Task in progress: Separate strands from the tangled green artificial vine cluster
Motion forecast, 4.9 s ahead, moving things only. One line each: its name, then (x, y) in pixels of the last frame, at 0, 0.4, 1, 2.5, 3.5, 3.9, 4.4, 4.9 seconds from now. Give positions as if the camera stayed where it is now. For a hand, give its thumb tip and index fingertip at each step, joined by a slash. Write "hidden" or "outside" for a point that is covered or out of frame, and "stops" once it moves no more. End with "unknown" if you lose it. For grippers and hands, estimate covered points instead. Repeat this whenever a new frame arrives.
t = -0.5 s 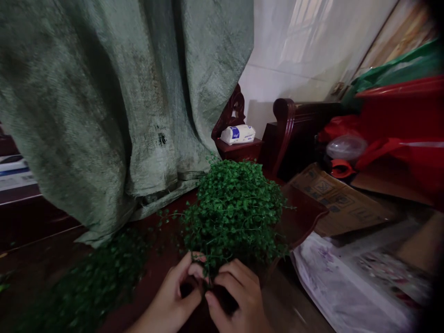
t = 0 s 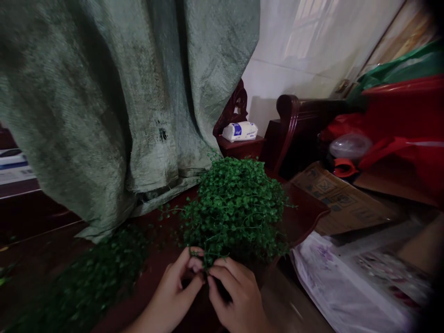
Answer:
left hand: (204, 270)/(205, 264) (202, 281)/(207, 267) (198, 282)/(202, 267) (136, 253)/(130, 227) (206, 281)/(206, 296) (204, 279)/(209, 288) (205, 282)/(205, 297) (205, 281)/(206, 294)
right hand: (216, 275)/(207, 273) (214, 287)/(208, 284) (212, 292)/(200, 280) (211, 280)/(218, 296) (216, 282)/(213, 295) (215, 277)/(212, 289) (217, 281)/(214, 293) (218, 281)/(215, 295)

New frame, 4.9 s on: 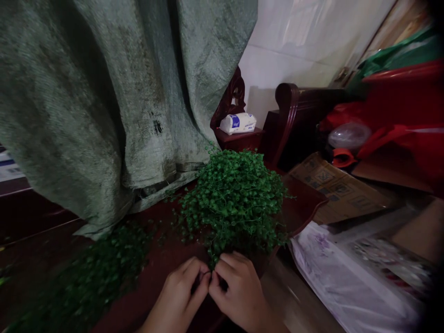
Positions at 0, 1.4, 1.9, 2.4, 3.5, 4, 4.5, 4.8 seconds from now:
right hand: (220, 272)/(217, 285) (220, 282)/(219, 286) (219, 268)/(216, 273) (212, 283)/(211, 286) (210, 292)/(210, 297) (214, 294)/(220, 308) (211, 286)/(214, 289) (217, 282)/(215, 285)

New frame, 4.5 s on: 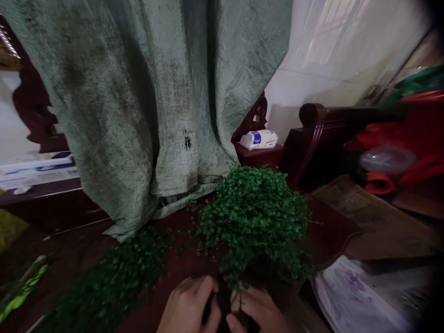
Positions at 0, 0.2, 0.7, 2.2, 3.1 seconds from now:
green artificial vine strand: (235, 276) (234, 274) (233, 265) (225, 257) (222, 267)
left hand: (205, 298)/(217, 300) (206, 298)/(218, 300) (204, 299)/(216, 297) (214, 288)/(226, 276) (212, 284)/(221, 290)
right hand: (228, 314)/(230, 319) (233, 310)/(231, 313) (240, 291)/(234, 293) unknown

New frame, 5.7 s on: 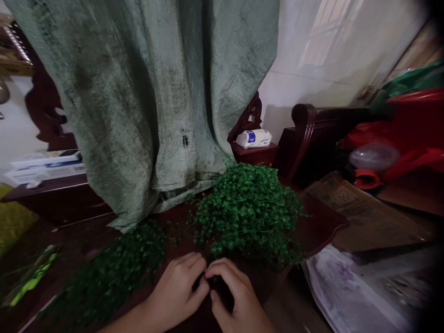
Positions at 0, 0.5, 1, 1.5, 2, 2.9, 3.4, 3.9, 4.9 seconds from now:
left hand: (202, 276)/(203, 285) (205, 275)/(208, 284) (206, 267)/(203, 279) (205, 272)/(210, 282) (203, 270)/(204, 283) (189, 257)/(192, 259) (207, 269)/(207, 283) (207, 263)/(202, 279) (199, 277)/(197, 287)
right hand: (219, 294)/(206, 281) (218, 285)/(209, 280) (213, 278)/(204, 271) (218, 286)/(205, 276) (218, 280)/(202, 265) (216, 266)/(212, 260) (218, 274)/(210, 268) (216, 271)/(212, 264) (211, 280)/(211, 297)

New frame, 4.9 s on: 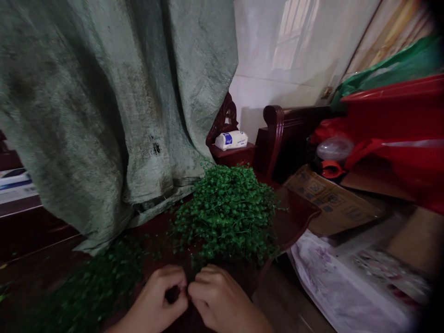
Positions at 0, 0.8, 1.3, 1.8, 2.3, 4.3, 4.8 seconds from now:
green artificial vine strand: (201, 257) (205, 255) (203, 257) (204, 262) (198, 265) (201, 267) (203, 269)
left hand: (180, 290)/(177, 301) (145, 272)/(160, 272) (193, 287)/(200, 285) (198, 280)/(198, 279) (196, 281)/(198, 270) (199, 273)/(198, 267) (206, 284)/(204, 273)
right hand: (192, 291)/(193, 308) (206, 271)/(197, 251) (200, 285)/(191, 272) (205, 298)/(193, 284) (205, 285)/(194, 264) outside (209, 301)/(194, 303)

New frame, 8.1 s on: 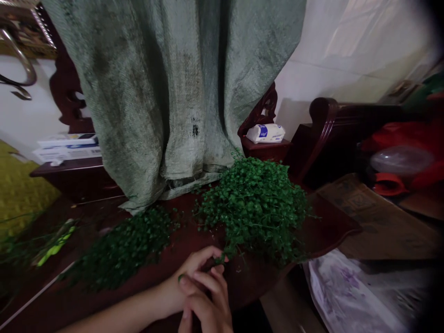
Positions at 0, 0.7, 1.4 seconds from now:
small green plastic bud: (181, 278) (176, 269) (178, 286)
left hand: (225, 268)/(224, 266) (211, 265)/(216, 250) (209, 279)/(218, 265)
right hand: (190, 304)/(179, 294) (188, 273)/(181, 276) (197, 282)/(197, 290)

